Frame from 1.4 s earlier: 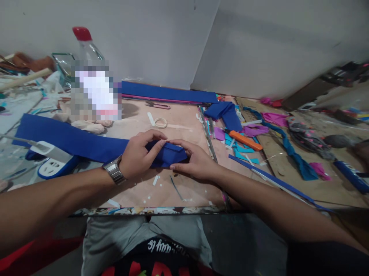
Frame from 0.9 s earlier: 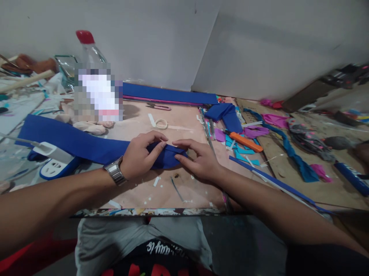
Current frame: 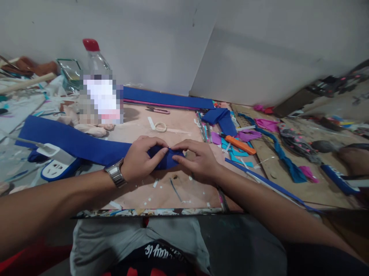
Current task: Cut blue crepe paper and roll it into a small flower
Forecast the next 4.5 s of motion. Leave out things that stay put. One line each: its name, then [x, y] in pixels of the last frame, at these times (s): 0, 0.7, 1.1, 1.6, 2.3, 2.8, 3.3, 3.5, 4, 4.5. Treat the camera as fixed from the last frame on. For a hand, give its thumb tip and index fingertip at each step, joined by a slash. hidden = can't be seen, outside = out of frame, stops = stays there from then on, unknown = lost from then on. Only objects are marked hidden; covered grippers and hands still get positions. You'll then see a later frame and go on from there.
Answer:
left hand: [167, 149]/[168, 148] [160, 143]/[162, 145] [163, 147]/[165, 145] [165, 148]/[167, 149] stops
right hand: [173, 156]/[170, 149] [169, 149]/[162, 146] [171, 149]/[165, 147] [171, 150]/[166, 149] stops

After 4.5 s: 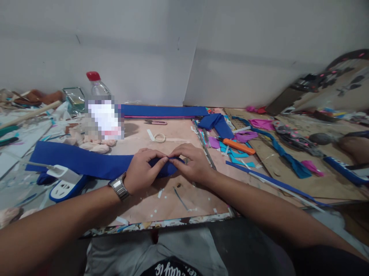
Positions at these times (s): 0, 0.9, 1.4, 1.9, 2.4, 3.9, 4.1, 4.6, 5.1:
left hand: [167, 158]/[168, 159] [167, 157]/[168, 160] [167, 157]/[169, 158] [169, 158]/[170, 158] [169, 159]/[170, 159] [166, 157]/[167, 160] [164, 157]/[168, 159] [157, 158]/[163, 161] [166, 155]/[164, 161]

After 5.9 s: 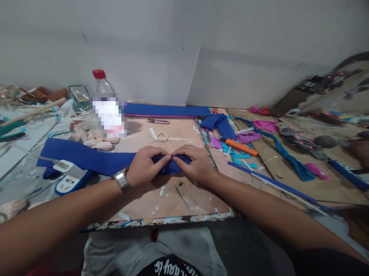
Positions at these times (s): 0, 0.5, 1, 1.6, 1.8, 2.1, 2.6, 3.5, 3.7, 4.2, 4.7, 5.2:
left hand: [171, 157]/[171, 159] [171, 157]/[171, 161] [172, 158]/[171, 161] [172, 159]/[171, 162] [171, 159]/[172, 161] [171, 159]/[171, 161] [167, 157]/[169, 161] [160, 158]/[166, 163] [160, 158]/[165, 162] [168, 158]/[166, 163] [169, 159]/[169, 163] [169, 161]/[170, 164]

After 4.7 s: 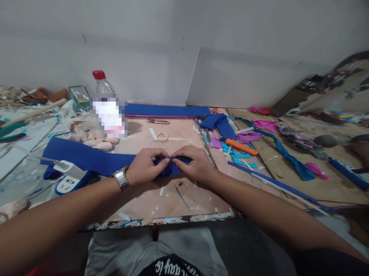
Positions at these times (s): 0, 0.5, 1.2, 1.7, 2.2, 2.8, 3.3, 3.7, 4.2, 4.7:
long blue crepe paper strip: [115, 163] [114, 163] [114, 158] [115, 161] [115, 160] [116, 157] stops
left hand: [169, 159]/[169, 163] [169, 161]/[169, 164] [170, 162]/[170, 164] [169, 163]/[170, 165] [164, 160]/[166, 163] [156, 151]/[160, 152] [153, 149]/[157, 147] [167, 160]/[166, 162] [163, 157]/[165, 159] [159, 155]/[162, 156]
right hand: [173, 159]/[170, 158] [173, 161]/[171, 160] [175, 162]/[172, 164] [176, 160]/[174, 163] [176, 159]/[174, 161] [180, 150]/[178, 153] [179, 150]/[178, 153] [176, 159]/[172, 159] stops

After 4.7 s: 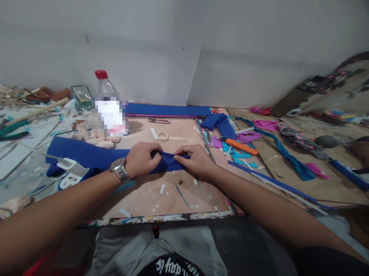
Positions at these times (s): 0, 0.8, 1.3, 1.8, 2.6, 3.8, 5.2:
left hand: [160, 154]/[163, 155] [160, 159]/[164, 164] [168, 156]/[164, 165] [168, 158]/[168, 162] [170, 160]/[168, 162] [167, 162]/[167, 167] [153, 151]/[153, 154]

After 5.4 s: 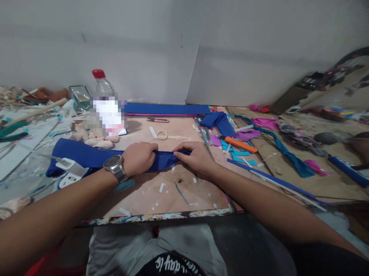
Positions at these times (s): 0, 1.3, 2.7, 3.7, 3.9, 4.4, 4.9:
left hand: [153, 152]/[154, 154] [162, 161]/[161, 163] [167, 157]/[162, 167] [169, 161]/[163, 165] [169, 161]/[163, 166] [170, 161]/[166, 165] [168, 164]/[162, 167]
right hand: [175, 153]/[172, 153] [171, 159]/[168, 159] [170, 160]/[168, 160] [172, 160]/[170, 161] stops

